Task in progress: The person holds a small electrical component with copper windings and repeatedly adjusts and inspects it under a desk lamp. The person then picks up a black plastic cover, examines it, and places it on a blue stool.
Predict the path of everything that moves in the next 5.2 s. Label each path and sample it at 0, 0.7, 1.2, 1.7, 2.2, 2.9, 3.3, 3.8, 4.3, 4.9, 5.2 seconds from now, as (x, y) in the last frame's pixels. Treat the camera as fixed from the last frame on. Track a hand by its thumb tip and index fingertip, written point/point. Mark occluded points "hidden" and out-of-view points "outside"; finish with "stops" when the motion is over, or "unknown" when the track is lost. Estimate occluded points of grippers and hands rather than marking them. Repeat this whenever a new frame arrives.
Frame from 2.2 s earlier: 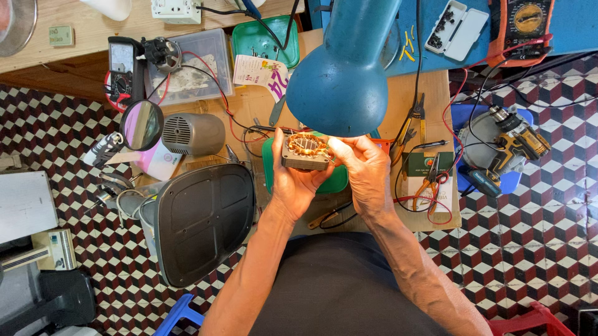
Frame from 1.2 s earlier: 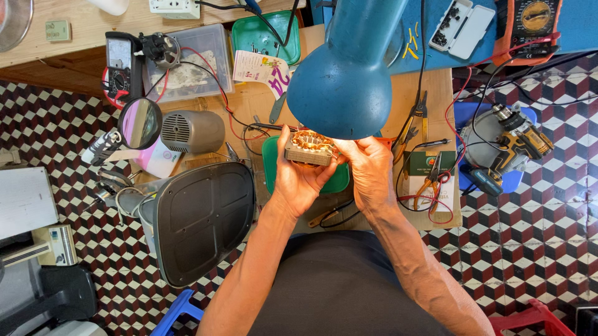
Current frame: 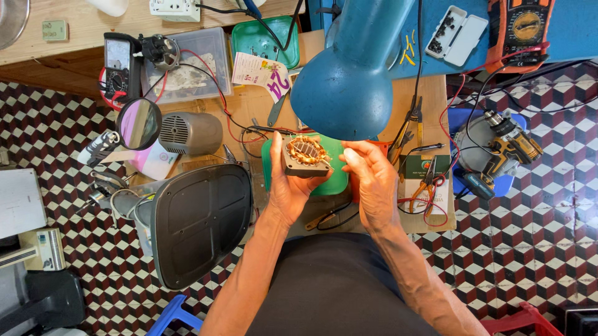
small motor stator with copper windings: (306, 156) (310, 174) stops
left hand: (273, 137)/(312, 138) (311, 200)/(289, 152) (310, 200)/(286, 154) (308, 198)/(283, 156) (309, 198)/(284, 157) stops
right hand: (350, 153)/(346, 145) (338, 171)/(329, 163) (331, 171)/(327, 159) (326, 171)/(323, 158) (326, 172)/(328, 154) (308, 156)/(310, 144) (311, 151)/(310, 149) (326, 158)/(327, 143) (319, 153)/(319, 152) (321, 147)/(324, 147) (319, 149)/(320, 145)

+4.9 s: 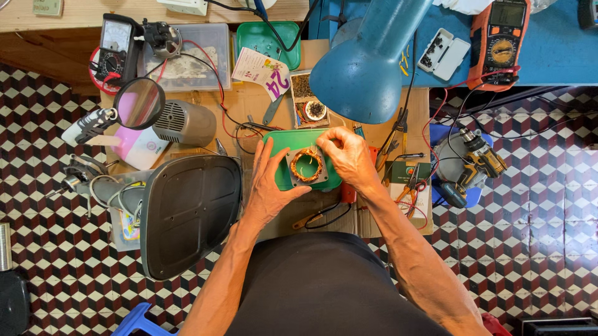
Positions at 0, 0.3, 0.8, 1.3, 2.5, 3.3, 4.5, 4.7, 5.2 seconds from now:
small motor stator with copper windings: (306, 165) (306, 165) (307, 164) (307, 165) (306, 165) (297, 165) (329, 134) (332, 133) (325, 137)
left hand: (309, 192)/(288, 150) (308, 191)/(289, 150) (309, 191)/(288, 149) (309, 191)/(289, 149) (307, 191)/(287, 150) (302, 191)/(280, 145) (300, 118)/(326, 118) (307, 114)/(331, 116) (304, 115)/(328, 121)
right hand: (322, 140)/(323, 142) (322, 139)/(323, 136) (333, 142)/(330, 136) (323, 148)/(322, 149) (330, 130)/(326, 124) (312, 138)/(309, 141) (367, 133)/(352, 125) (353, 135)/(350, 127) (354, 129)/(348, 127)

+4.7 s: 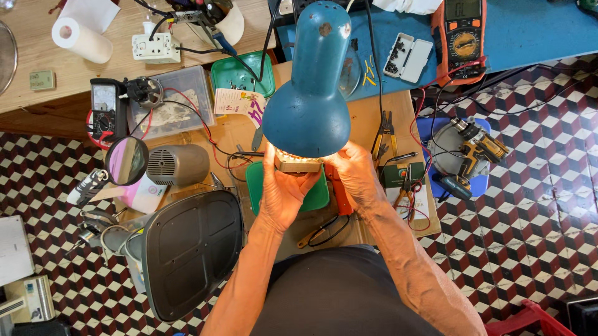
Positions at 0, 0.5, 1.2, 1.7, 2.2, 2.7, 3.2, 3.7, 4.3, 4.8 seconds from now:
small motor stator with copper windings: (299, 159) (295, 162) (287, 163) (287, 163) (289, 163) (288, 163) (286, 166) stops
left hand: (268, 147)/(297, 140) (267, 147)/(298, 144) (267, 150)/(301, 148) (272, 152)/(304, 152) (270, 151)/(307, 156) (270, 152)/(307, 157) stops
right hand: (322, 156)/(319, 148) (320, 151)/(315, 149) (313, 156)/(308, 154) (313, 154)/(311, 157) (314, 152)/(311, 152) (312, 152)/(308, 153) (309, 156)/(306, 159) stops

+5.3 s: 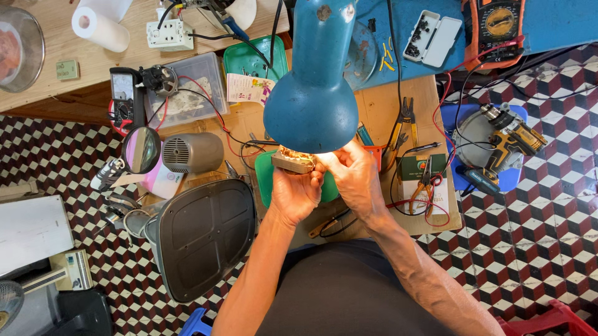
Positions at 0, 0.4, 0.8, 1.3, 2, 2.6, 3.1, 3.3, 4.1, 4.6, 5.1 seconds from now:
left hand: (281, 148)/(316, 156) (279, 147)/(311, 147) (277, 150)/(308, 146) (278, 149)/(308, 146) (272, 151)/(312, 154) (272, 148)/(321, 155) (272, 149)/(314, 156) stops
right hand: (320, 152)/(319, 150) (305, 172)/(315, 156) (311, 167)/(315, 161) (314, 172)/(318, 159) (320, 163)/(317, 158) (338, 143)/(329, 148) (321, 147)/(316, 151) (322, 147)/(316, 148) (329, 148)/(320, 150) (319, 153)/(313, 148) (317, 154)/(311, 151)

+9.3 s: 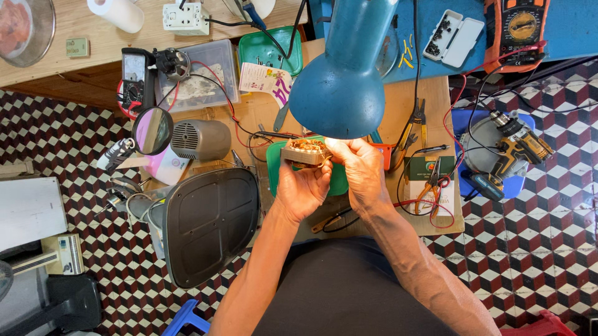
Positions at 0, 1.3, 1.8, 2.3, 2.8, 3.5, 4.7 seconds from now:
small motor stator with copper windings: (305, 152) (305, 152) (305, 152) (305, 153) (304, 150) (305, 152) (303, 175)
left hand: (286, 143)/(324, 153) (285, 143)/(325, 154) (284, 144)/(325, 154) (284, 142)/(324, 152) (285, 142)/(324, 151) (273, 142)/(315, 143) (313, 199)/(281, 163)
right hand: (332, 140)/(328, 143) (332, 140)/(328, 142) (332, 140)/(328, 142) (332, 141)/(326, 138) (332, 138)/(328, 138) (353, 150)/(347, 143) (318, 172)/(319, 160)

